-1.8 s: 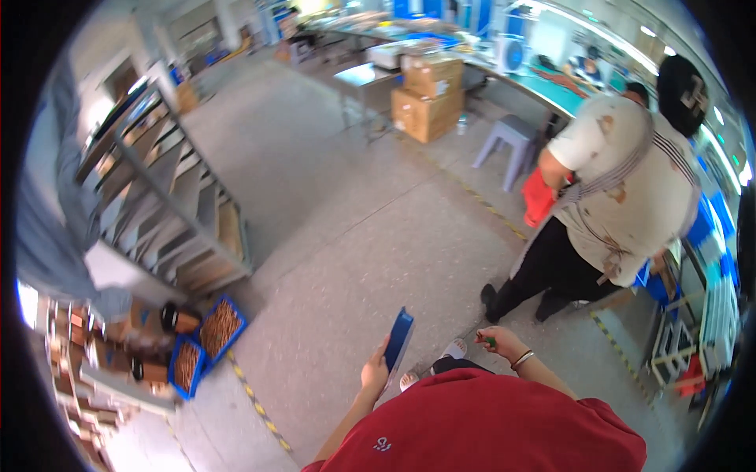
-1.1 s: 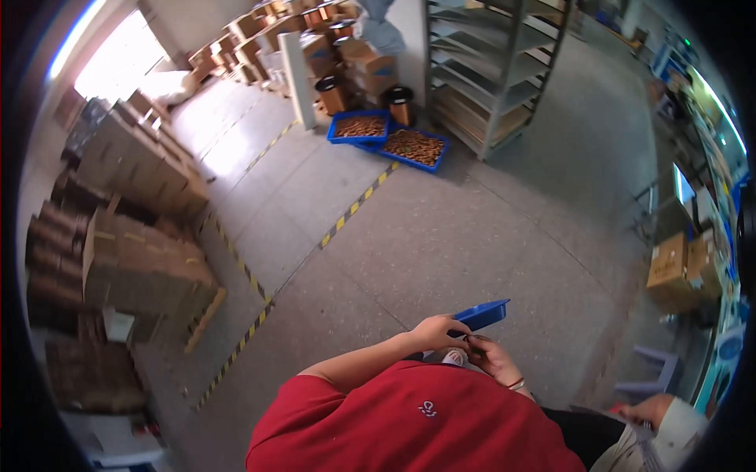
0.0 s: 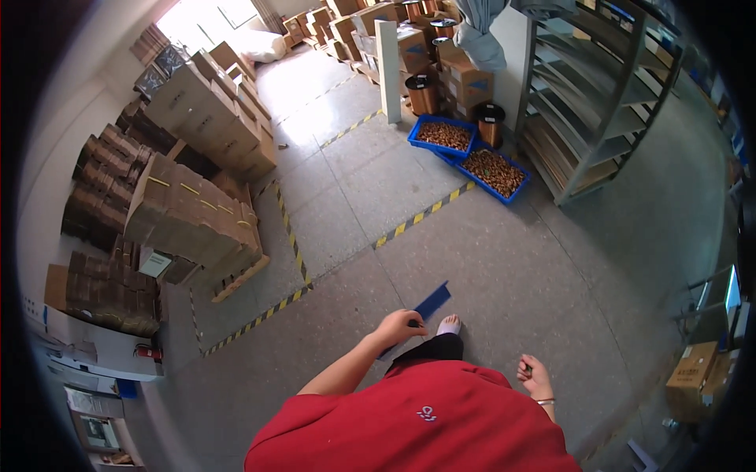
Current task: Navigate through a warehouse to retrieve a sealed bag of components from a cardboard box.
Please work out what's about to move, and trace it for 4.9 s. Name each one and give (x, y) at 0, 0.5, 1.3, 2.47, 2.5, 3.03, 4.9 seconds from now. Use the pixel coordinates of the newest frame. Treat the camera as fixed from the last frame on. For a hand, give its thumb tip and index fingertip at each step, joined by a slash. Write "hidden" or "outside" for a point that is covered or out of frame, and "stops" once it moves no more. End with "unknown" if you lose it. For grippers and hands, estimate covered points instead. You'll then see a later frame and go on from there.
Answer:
blue plastic tray: (425, 309) (539, 259) (668, 212) (675, 105) (673, 103) (659, 88) (569, 17)
small green tool: (527, 371) hidden hidden (699, 149) (698, 145) hidden hidden
small copper coil component: (415, 323) hidden hidden (679, 111) (677, 110) (660, 90) (571, 18)
left hand: (425, 334)/(420, 326) (522, 286)/(525, 278) (663, 217)/(660, 215) (681, 114)/(678, 111) (679, 112)/(676, 110) (663, 91)/(660, 92) (572, 17)/(571, 18)
right hand: (523, 355)/(523, 360) (531, 285)/(521, 289) (661, 219)/(658, 219) (698, 146)/(698, 148) (696, 142)/(696, 143) (695, 149)/(696, 149) outside

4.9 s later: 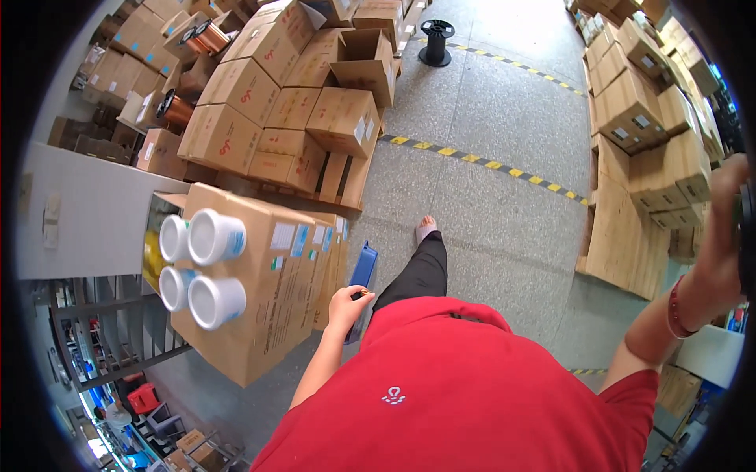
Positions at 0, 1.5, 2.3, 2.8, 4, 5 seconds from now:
blue plastic tray: (360, 281) (413, 8) outside outside outside outside
small copper coil component: (364, 293) (418, 11) outside outside hidden hidden
left hand: (373, 295)/(367, 291) (424, 9)/(419, 13) outside outside outside outside
right hand: (711, 168)/(707, 139) (547, 24)/(548, 27) outside outside outside outside

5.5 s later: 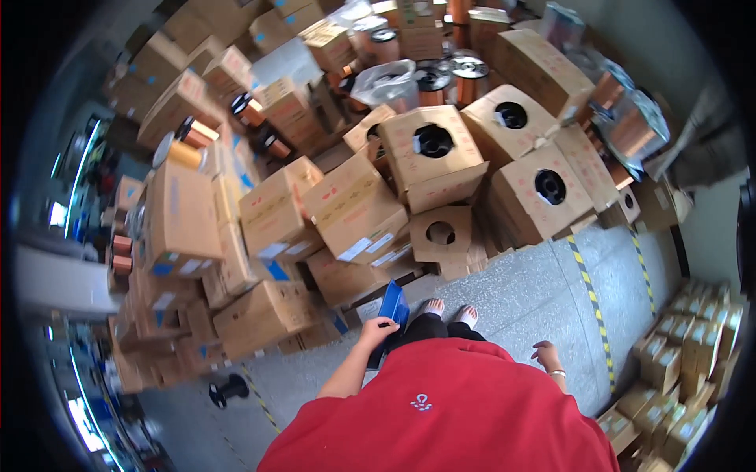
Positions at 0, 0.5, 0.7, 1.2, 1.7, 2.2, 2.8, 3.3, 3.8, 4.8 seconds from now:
blue plastic tray: (392, 312) (390, 299) (396, 300) (430, 305) (515, 318) (596, 322) (628, 376) (626, 405) (631, 403) (625, 413)
left hand: (399, 327)/(395, 326) (383, 325)/(381, 320) (383, 316)/(379, 313) (414, 322)/(411, 317) (501, 326)/(498, 322) (589, 327)/(587, 322) (627, 378)/(627, 374) (628, 406)/(627, 403) (632, 406)/(631, 403) (627, 418)/(627, 415)
right hand: (540, 351)/(534, 348) (501, 391)/(497, 384) (479, 414)/(478, 407) (469, 430)/(468, 423) (514, 431)/(513, 427) (534, 438)/(535, 433) (537, 456)/(537, 452) (554, 465)/(556, 463) (569, 465)/(569, 464) (620, 465)/(623, 464)

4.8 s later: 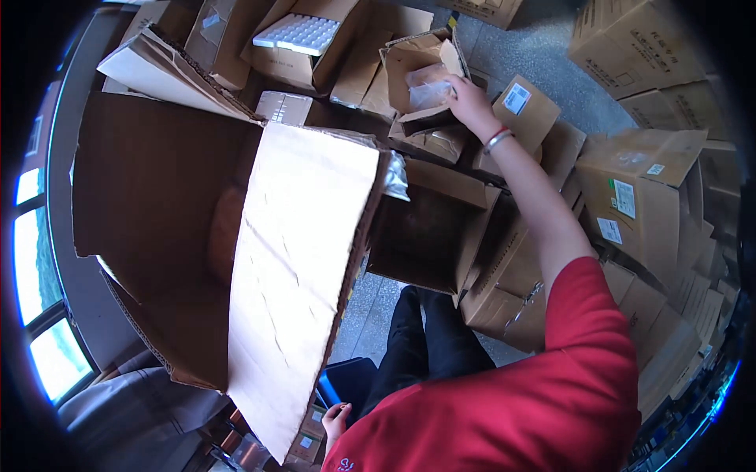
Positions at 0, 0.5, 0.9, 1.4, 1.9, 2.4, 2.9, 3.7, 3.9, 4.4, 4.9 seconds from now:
blue plastic tray: (347, 385) (350, 384) (352, 384) (354, 384) (373, 390) (373, 382) (374, 380) (363, 376) (365, 377) (334, 383) (300, 411)
sealed bag of orange components: (228, 234) (228, 234) (228, 234) (228, 234) hidden hidden hidden (188, 250) (156, 300) hidden outside
small copper coil component: hidden hidden hidden (362, 396) (383, 403) (386, 396) (387, 393) (372, 385) (375, 385) (334, 384) hidden
left hand: (349, 406)/(347, 405) (357, 412)/(357, 410) (348, 405)/(355, 401) (365, 394)/(364, 392) (386, 400)/(385, 398) (389, 393)/(388, 392) (391, 391)/(389, 390) (377, 384)/(375, 382) (378, 383)/(376, 381) (337, 382)/(336, 379) (266, 401)/(258, 392)
right hand: (453, 97)/(448, 81) (429, 85)/(431, 85) (444, 49)/(441, 43) (154, 192)/(162, 179) (272, 173)/(287, 173) (248, 187)/(265, 190) (212, 203)/(228, 211) (162, 205)/(174, 197) (107, 242)/(116, 229) unknown

